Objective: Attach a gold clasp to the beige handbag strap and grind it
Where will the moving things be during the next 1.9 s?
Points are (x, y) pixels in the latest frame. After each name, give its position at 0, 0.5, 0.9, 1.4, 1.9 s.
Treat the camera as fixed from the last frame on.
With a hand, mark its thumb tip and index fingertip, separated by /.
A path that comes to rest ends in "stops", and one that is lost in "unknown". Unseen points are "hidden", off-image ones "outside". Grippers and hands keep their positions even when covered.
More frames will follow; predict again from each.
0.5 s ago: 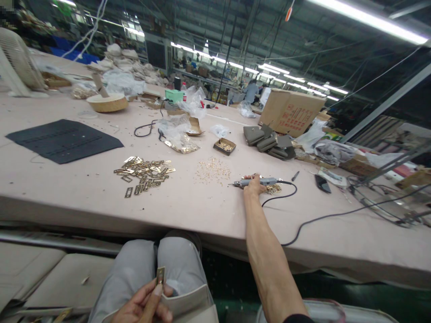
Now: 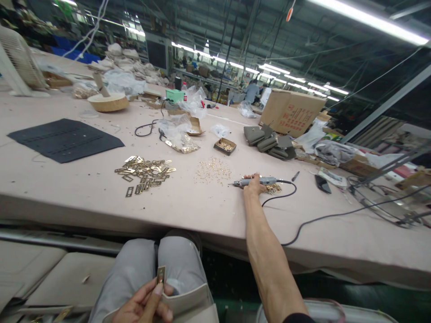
gray corded rotary tool: (257, 182) (256, 182) (238, 215) (181, 281) (164, 302)
right hand: (260, 171)/(259, 178) (261, 169)/(260, 177) (233, 197)/(236, 198) (162, 266)/(176, 254) (136, 290)/(153, 274)

